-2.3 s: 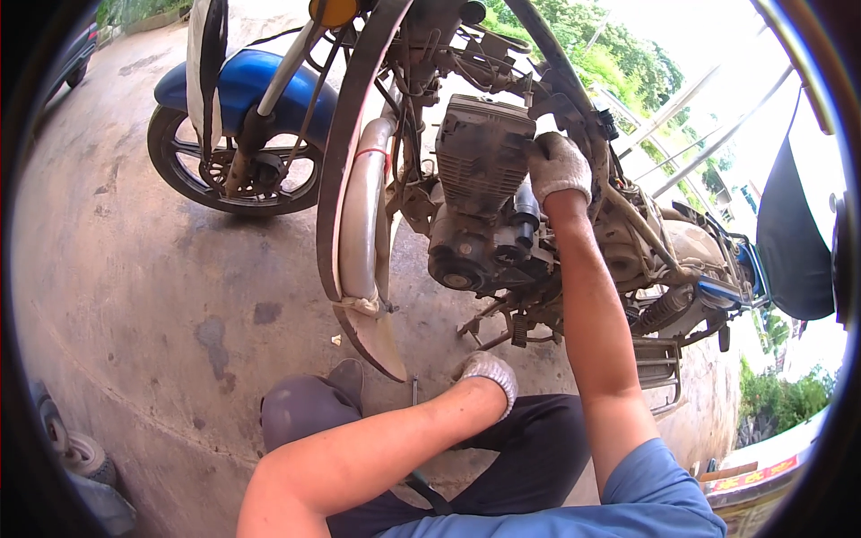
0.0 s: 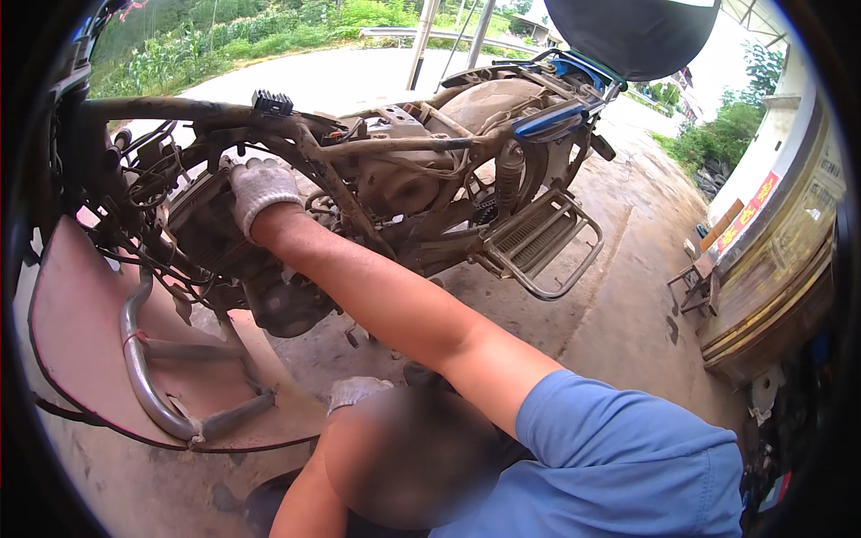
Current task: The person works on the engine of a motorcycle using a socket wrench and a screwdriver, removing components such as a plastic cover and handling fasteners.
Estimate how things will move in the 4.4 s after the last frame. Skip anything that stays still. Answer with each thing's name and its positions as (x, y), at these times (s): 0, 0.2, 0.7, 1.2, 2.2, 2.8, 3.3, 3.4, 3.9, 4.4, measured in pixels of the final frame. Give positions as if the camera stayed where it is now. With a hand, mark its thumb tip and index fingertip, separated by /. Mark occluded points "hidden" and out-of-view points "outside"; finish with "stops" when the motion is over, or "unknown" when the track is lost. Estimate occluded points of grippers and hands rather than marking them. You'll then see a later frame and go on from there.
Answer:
left hand: (388, 394)/(383, 398) (392, 395)/(387, 396) (394, 395)/(391, 393) (402, 392)/(397, 386) (405, 391)/(401, 385) (407, 389)/(403, 385) (409, 387)/(404, 385) (408, 388)/(403, 384) (408, 388)/(404, 384) (407, 401)/(404, 388)
right hand: (241, 193)/(241, 179) (248, 191)/(248, 178) (250, 194)/(257, 172) stops

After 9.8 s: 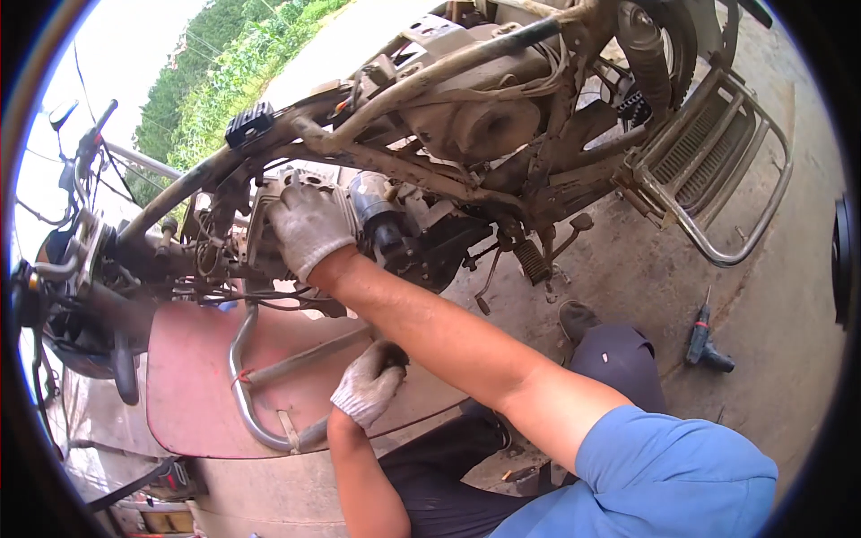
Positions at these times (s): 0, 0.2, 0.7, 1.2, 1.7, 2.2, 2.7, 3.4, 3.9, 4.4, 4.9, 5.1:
green-handled screwdriver: (591, 422) (591, 422) (591, 422) (591, 422) (591, 422) (591, 422) (591, 422) (604, 423) (486, 341) (401, 302) (289, 335) (334, 326)
left hand: (401, 368)/(404, 353) (386, 356)/(383, 346) (387, 338)/(385, 334) (386, 333)/(386, 333) (386, 336)/(376, 325) (403, 357)/(392, 343) (412, 352)/(404, 338) (422, 352)/(413, 342) (381, 324)/(393, 309) (348, 219)/(361, 205) (291, 241)/(302, 242) (313, 219)/(324, 204)
right hand: (285, 227)/(280, 211) (275, 226)/(275, 207) (275, 227)/(272, 208) (266, 225)/(267, 212) (412, 313)/(397, 318) (561, 348)/(558, 344) (562, 353)/(564, 345) (570, 405)/(576, 395) (575, 336)/(543, 285) (417, 345)/(415, 260) (270, 373)/(285, 316) (308, 375)/(313, 316)

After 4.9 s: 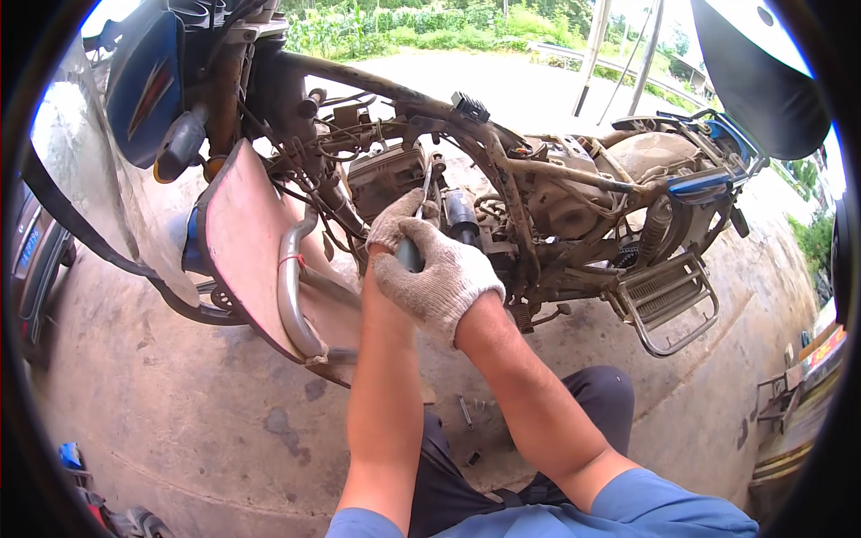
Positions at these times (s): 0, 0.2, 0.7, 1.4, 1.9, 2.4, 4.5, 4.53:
green-handled screwdriver: (409, 247) (450, 261) (454, 286) (461, 282) (461, 230) (528, 312) (458, 458) (458, 458)
left hand: (416, 193)/(425, 199) (442, 192)/(448, 189) (446, 196)/(447, 192) (463, 215)/(471, 217) (482, 233)/(485, 234) (409, 192)/(375, 195) (357, 175)/(344, 172) (361, 173)/(347, 169)
right hand: (387, 263)/(411, 233) (423, 282)/(448, 245) (443, 292)/(449, 253) (446, 281)/(448, 263) (486, 300)/(488, 281) (519, 369)/(522, 322) (412, 187)/(423, 145) (416, 182)/(424, 144)

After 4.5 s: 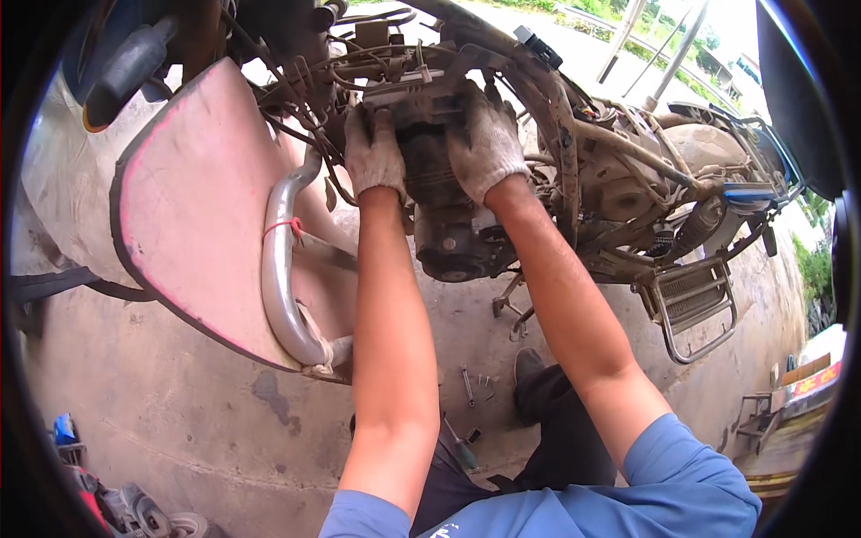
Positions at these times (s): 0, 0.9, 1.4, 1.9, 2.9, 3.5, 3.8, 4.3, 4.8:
metal cylinder head cover: (412, 98) (419, 94) (416, 108) (412, 101) (436, 91) (412, 94) (412, 97) (416, 95) (408, 89)
left hand: (380, 111)/(361, 106) (384, 90)/(363, 88) (379, 110)/(350, 123) (371, 101)/(359, 114) (391, 94)/(358, 108) (386, 108)/(362, 102) (381, 98)/(356, 93) (372, 103)/(343, 99) (344, 105)/(340, 98)
right hand: (451, 130)/(466, 84) (442, 118)/(464, 81) (444, 121)/(443, 89) (452, 123)/(461, 78) (473, 104)/(476, 72) (451, 109)/(470, 83) (442, 116)/(459, 86) (438, 124)/(467, 83) (435, 124)/(434, 93)

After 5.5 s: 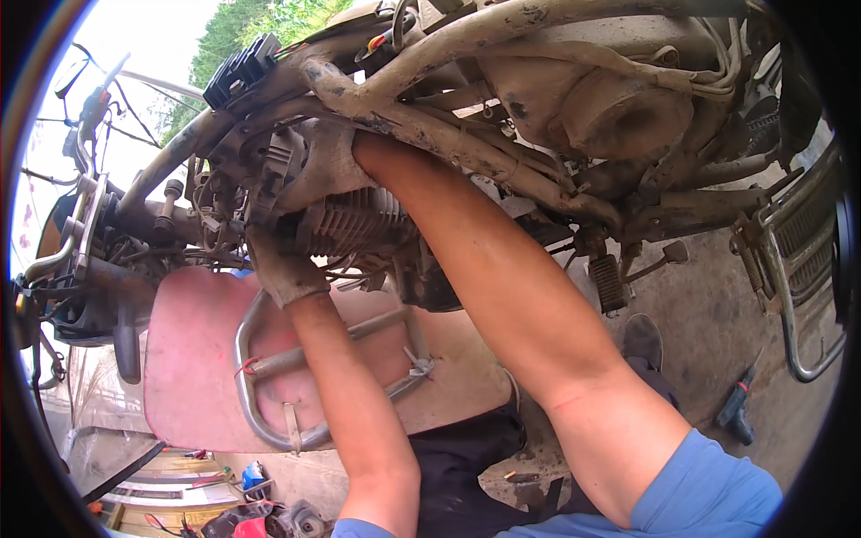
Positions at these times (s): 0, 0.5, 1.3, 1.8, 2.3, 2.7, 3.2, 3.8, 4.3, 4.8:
metal cylinder head cover: (273, 175) (271, 189) (270, 188) (268, 181) (270, 191) (280, 186) (292, 184) (281, 195) (282, 194) (287, 189)
left hand: (252, 225)/(261, 200) (251, 244)/(253, 212) (249, 241)/(256, 209) (246, 237)/(255, 203) (256, 244)/(257, 219) (266, 231)/(270, 204) (282, 230)/(291, 210) (271, 229)/(282, 212) (262, 231)/(264, 214) (282, 233)/(271, 214)
right hand: (282, 222)/(287, 140) (286, 210)/(264, 123) (285, 190)/(289, 135) (274, 200)/(283, 135) (287, 213)/(279, 137) (307, 190)/(299, 129) (304, 179)/(303, 128) (281, 179)/(290, 133) (296, 159)/(306, 125) (304, 174)/(309, 131)

